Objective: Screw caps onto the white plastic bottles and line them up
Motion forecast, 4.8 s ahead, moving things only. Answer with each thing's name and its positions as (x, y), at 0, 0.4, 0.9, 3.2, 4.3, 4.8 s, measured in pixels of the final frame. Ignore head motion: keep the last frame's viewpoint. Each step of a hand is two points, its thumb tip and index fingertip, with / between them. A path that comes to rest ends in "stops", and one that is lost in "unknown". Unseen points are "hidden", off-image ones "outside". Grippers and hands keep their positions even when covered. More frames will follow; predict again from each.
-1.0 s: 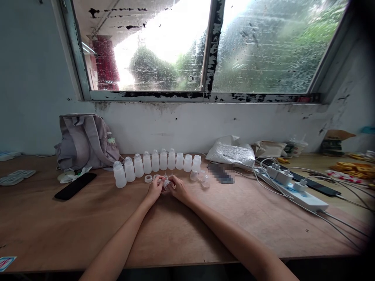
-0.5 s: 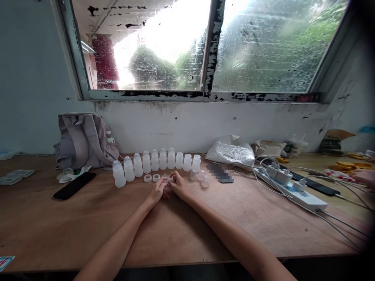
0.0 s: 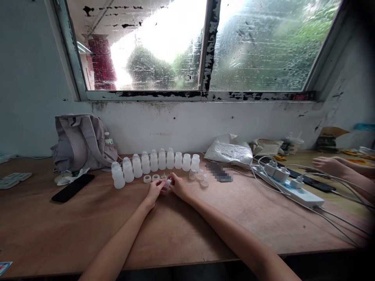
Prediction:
white plastic bottle: (178, 161) (177, 160) (178, 175) hidden (181, 185) (178, 182)
white screw ring: (166, 184) (158, 179) (161, 180) (166, 179) stops
left hand: (167, 179)/(167, 180) (156, 175)/(157, 176) (159, 176)/(160, 177) (161, 177)/(161, 175) (160, 176)/(159, 186) (161, 176)/(161, 182)
right hand: (170, 183)/(168, 180) (178, 162)/(179, 155) (183, 168)/(181, 167) unknown

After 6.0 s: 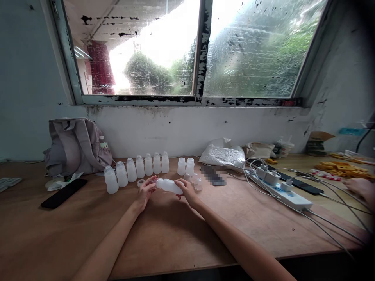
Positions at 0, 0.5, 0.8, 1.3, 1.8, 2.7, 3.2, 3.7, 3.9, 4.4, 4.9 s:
white plastic bottle: (172, 187) (171, 188) (170, 189) (172, 189) (173, 188) (157, 193) (162, 197) stops
white screw ring: (160, 183) (160, 186) (159, 186) (161, 185) (162, 184) (159, 179) (169, 186) (170, 188) stops
clear plastic cap: (198, 186) (198, 186) (198, 186) (198, 186) (198, 186) (196, 180) (180, 177) (174, 184) (176, 188) (177, 186) (175, 185)
left hand: (156, 182)/(156, 177) (156, 184)/(154, 179) (155, 182)/(154, 180) (159, 185)/(157, 179) (160, 184)/(155, 176) (160, 184)/(159, 181) (166, 190)/(165, 184) (169, 195)/(168, 188) (170, 199)/(169, 189) (169, 197)/(169, 189) (168, 195)/(168, 189)
right hand: (176, 181)/(174, 185) (176, 182)/(173, 185) (175, 183)/(173, 186) (176, 181)/(173, 187) (176, 180)/(173, 186) (192, 178)/(199, 176) (184, 176)/(182, 171) (179, 179)/(179, 181) (179, 179)/(183, 187) (180, 176)/(181, 184) (179, 181)/(176, 182)

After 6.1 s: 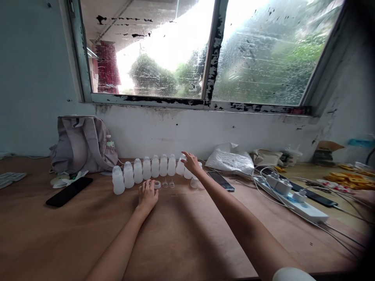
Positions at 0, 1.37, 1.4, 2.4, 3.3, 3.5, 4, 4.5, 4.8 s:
white plastic bottle: (188, 173) (188, 173) (188, 173) (188, 173) (188, 173) (188, 173) (188, 173) (188, 173) (178, 189)
white screw ring: (148, 183) (170, 193) (170, 194) (170, 195) (174, 194) (176, 193) (169, 189) (162, 185) (166, 187)
clear silicone nipple: (172, 184) (176, 187) (176, 187) (170, 192) (174, 193) (178, 191) (172, 189) (166, 185) hidden
left hand: (156, 190)/(156, 182) (170, 196)/(170, 187) (171, 197)/(170, 188) (167, 189)/(168, 191) (170, 199)/(174, 193) (172, 191)/(171, 187) (167, 185)/(167, 187) (160, 182)/(161, 186) (163, 184)/(164, 188)
right hand: (183, 160)/(182, 153) (180, 192)/(175, 186) (181, 191)/(175, 186) (176, 199)/(170, 191) (176, 193)/(175, 190) (179, 192)/(177, 188) (184, 184)/(180, 176) (188, 168)/(188, 167) (179, 186)/(182, 175)

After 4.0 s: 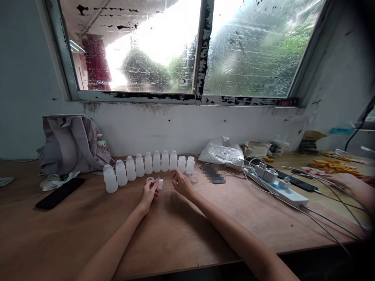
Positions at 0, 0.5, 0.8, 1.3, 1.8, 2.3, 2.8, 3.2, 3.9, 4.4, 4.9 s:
white plastic bottle: (182, 164) (180, 168) (170, 184) (168, 186) (168, 187) (167, 189) (170, 186) (169, 187) (170, 193) (170, 196) (168, 190)
clear silicone nipple: (164, 184) (158, 181) hidden hidden hidden hidden hidden hidden hidden hidden (159, 171)
left hand: (158, 181)/(159, 182) (152, 178)/(153, 181) (155, 180)/(156, 183) (153, 179)/(154, 183) (155, 179)/(155, 183) (154, 179)/(156, 185) (156, 181)/(157, 178) (153, 181)/(152, 176) (159, 182)/(161, 185) (159, 183)/(159, 183) (163, 184)/(166, 183)
right hand: (176, 179)/(171, 171) (180, 162)/(180, 162) (170, 180)/(174, 170) (168, 192)/(167, 178) (167, 194)/(166, 178) (167, 194)/(164, 182) (168, 191)/(168, 179) (167, 193)/(167, 180) (166, 194)/(166, 189) (167, 192)/(166, 192) (172, 183)/(165, 186)

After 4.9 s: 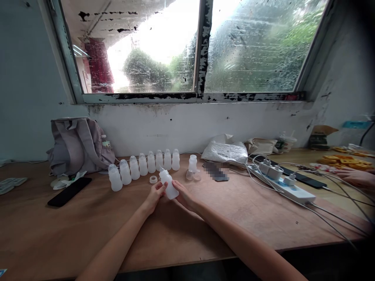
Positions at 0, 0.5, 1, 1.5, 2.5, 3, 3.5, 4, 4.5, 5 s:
white plastic bottle: (170, 188) (162, 186) (162, 188) (167, 192) (166, 192) (170, 184) (184, 162) stops
white screw ring: (164, 176) (161, 173) (166, 175) (174, 182) (174, 184) (178, 176) (185, 155) stops
white screw ring: (154, 180) (154, 180) (154, 180) (154, 180) (154, 180) (154, 180) (154, 180) (152, 183) (154, 181) (157, 187)
clear silicone nipple: (162, 169) (161, 167) (168, 170) (178, 176) hidden hidden hidden hidden hidden hidden
clear plastic cap: (189, 176) (189, 176) (185, 175) (179, 176) (178, 182) (181, 172) (186, 152) stops
left hand: (166, 182)/(169, 181) (160, 180)/(163, 180) (164, 181)/(164, 179) (170, 187)/(172, 183) (171, 191)/(170, 184) (167, 185)/(165, 175) (155, 184)/(155, 177) (155, 186)/(154, 184) (157, 183)/(155, 177) (161, 190)/(161, 182)
right hand: (174, 181)/(168, 184) (189, 174)/(191, 170) (189, 171)/(189, 171) (185, 172)/(182, 173) (182, 179)/(181, 181) (185, 169)/(183, 169) (185, 152)/(186, 151) (179, 157)/(177, 157) (159, 187)/(160, 184) (168, 187)/(163, 182)

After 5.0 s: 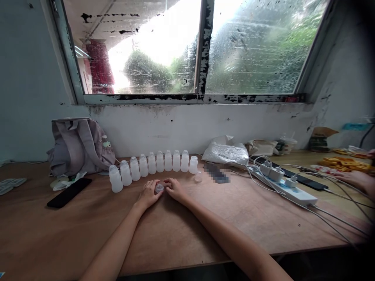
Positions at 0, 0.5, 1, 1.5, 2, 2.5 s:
left hand: (162, 191)/(162, 183) (160, 185)/(161, 185) (161, 182)/(162, 181) (161, 189)/(165, 183) (163, 182)/(162, 181) (156, 178)/(156, 180)
right hand: (169, 188)/(164, 183) (168, 190)/(162, 181) (167, 185)/(166, 184) (168, 185)/(168, 181) (168, 184)/(167, 180) (189, 163)/(195, 156)

